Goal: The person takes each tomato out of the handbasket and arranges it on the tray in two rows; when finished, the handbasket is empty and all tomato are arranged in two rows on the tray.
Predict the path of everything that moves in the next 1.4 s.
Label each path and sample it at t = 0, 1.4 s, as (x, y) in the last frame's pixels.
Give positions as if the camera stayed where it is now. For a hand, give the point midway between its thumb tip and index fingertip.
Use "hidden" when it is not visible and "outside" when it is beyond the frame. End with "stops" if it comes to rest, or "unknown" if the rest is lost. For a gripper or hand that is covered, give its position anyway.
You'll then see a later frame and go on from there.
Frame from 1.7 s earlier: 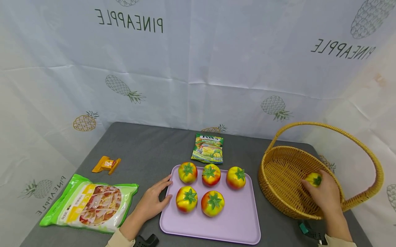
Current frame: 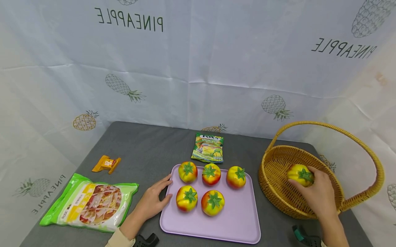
yellow-red tomato with green leaves: (299, 176) (239, 202)
right hand: (302, 175) (238, 204)

